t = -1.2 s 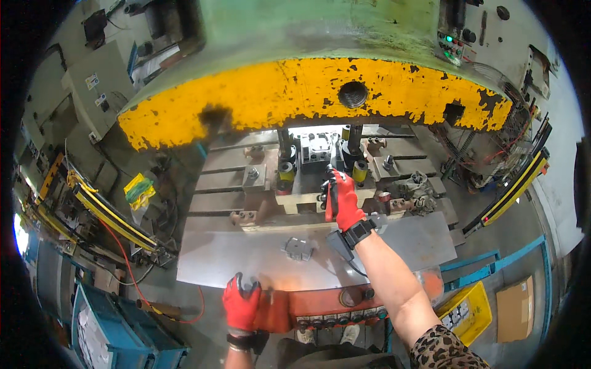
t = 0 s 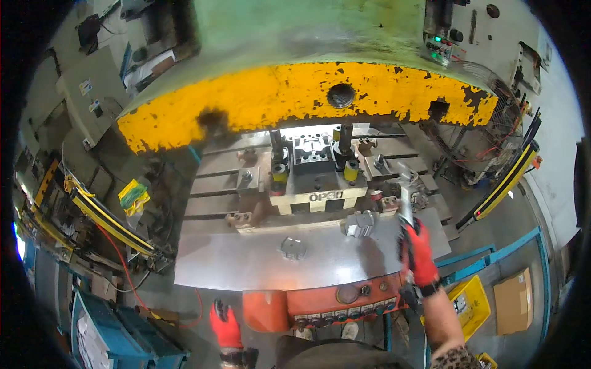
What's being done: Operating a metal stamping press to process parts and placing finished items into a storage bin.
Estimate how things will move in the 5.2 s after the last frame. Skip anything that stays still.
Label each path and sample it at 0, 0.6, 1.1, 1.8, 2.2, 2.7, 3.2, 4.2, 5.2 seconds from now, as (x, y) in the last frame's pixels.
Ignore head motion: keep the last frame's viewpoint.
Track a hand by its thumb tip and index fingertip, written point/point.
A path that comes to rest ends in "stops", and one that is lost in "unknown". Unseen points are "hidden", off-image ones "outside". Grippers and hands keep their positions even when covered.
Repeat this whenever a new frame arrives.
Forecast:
red-handled metal tongs: (406, 221) hidden hidden (445, 286) (397, 245) (386, 242) (384, 248) (390, 249) (359, 194)
stamped metal plate: (358, 222) (358, 222) (358, 222) (358, 222) (358, 222) (358, 222) (358, 222) (359, 218) (321, 161)
left hand: (232, 308)/(220, 301) (286, 293)/(274, 285) (277, 304)/(268, 297) (216, 276)/(209, 276) (317, 148)/(292, 144) (324, 144)/(301, 138) (324, 141)/(301, 141) (324, 136)/(300, 133) (307, 251)/(284, 238)
right hand: (405, 230)/(403, 224) (417, 287)/(415, 283) (412, 283)/(410, 278) (441, 287)/(439, 287) (401, 272)/(401, 253) (388, 252)/(383, 259) (389, 274)/(386, 256) (393, 275)/(390, 260) (367, 206)/(360, 215)

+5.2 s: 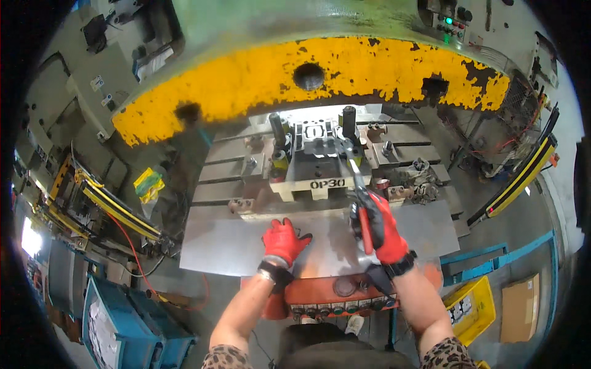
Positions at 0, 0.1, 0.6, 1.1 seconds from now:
red-handled metal tongs: (358, 183) (344, 168) (335, 154) (331, 155)
stamped metal plate: (323, 148) (315, 136) stops
left hand: (309, 239)/(286, 225) (309, 239)/(286, 225) (310, 241)/(283, 220) (281, 258)/(255, 235)
right hand: (366, 196)/(359, 206) (352, 177)/(345, 181) (341, 153)/(336, 167) (331, 153)/(335, 170)

